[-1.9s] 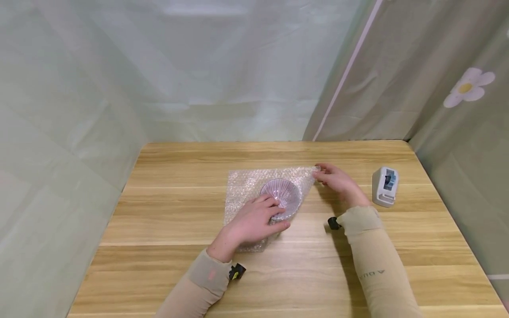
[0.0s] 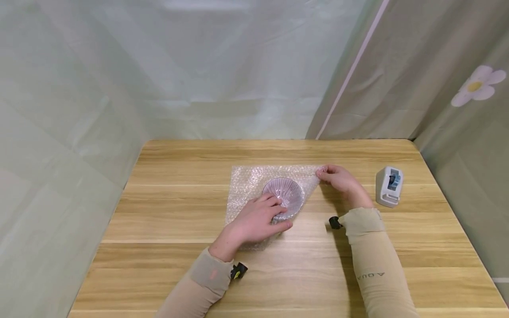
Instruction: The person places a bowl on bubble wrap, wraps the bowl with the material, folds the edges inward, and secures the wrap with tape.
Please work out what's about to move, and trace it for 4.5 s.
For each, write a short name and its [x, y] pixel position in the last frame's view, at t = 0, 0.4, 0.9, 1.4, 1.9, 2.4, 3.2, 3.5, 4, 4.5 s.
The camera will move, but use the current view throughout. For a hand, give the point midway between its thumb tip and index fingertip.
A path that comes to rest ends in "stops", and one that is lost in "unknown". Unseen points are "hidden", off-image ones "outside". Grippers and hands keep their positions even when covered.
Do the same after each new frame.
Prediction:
right hand: [309, 174] [309, 173] [311, 176] [312, 174] [313, 173] [314, 172] [312, 174] [310, 175] [304, 175] [297, 176]

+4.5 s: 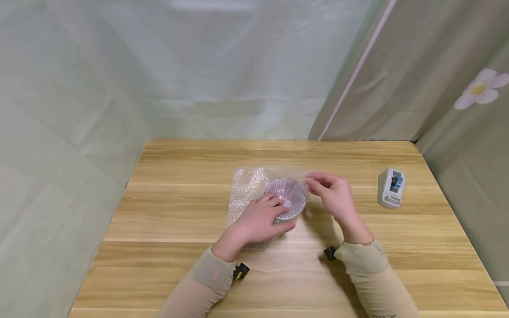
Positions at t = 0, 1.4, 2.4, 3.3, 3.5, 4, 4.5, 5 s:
right hand: [299, 179] [279, 196] [281, 204] [275, 213] [279, 216] [279, 213] stops

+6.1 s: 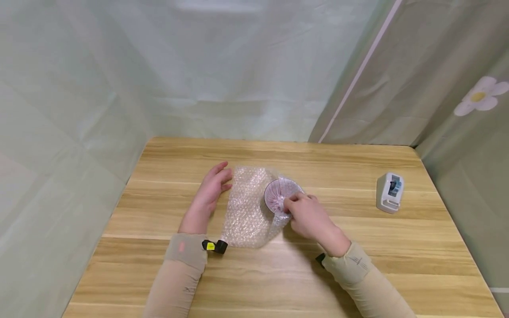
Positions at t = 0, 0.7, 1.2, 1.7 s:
left hand: [220, 166] [223, 172] [237, 174] [237, 164]

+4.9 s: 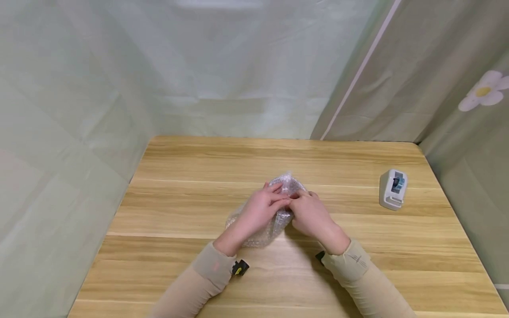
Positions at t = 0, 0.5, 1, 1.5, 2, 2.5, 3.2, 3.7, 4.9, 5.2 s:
left hand: [282, 199] [280, 205] [278, 208] [275, 209] [276, 205] [275, 209] [275, 210] [277, 209] [217, 226] [224, 228]

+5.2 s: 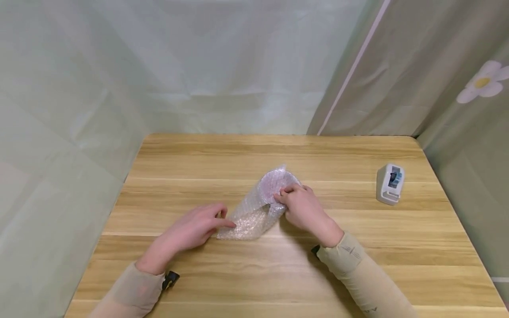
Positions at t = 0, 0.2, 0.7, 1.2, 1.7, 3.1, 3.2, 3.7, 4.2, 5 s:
clear bubble wrap sheet: [265, 204] [265, 204] [265, 204] [267, 203] [268, 203] [275, 195] [276, 195] stops
left hand: [219, 227] [220, 230] [222, 230] [227, 231] [230, 231] [250, 197] [254, 193] [268, 176] [274, 173] [276, 183]

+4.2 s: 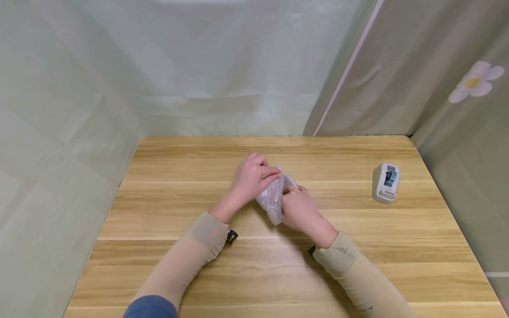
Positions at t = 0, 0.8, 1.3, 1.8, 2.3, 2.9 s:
left hand: [271, 174] [273, 184] [272, 186] [271, 185] [267, 185] [260, 202]
right hand: [272, 208] [275, 209] [275, 197] [268, 203] stops

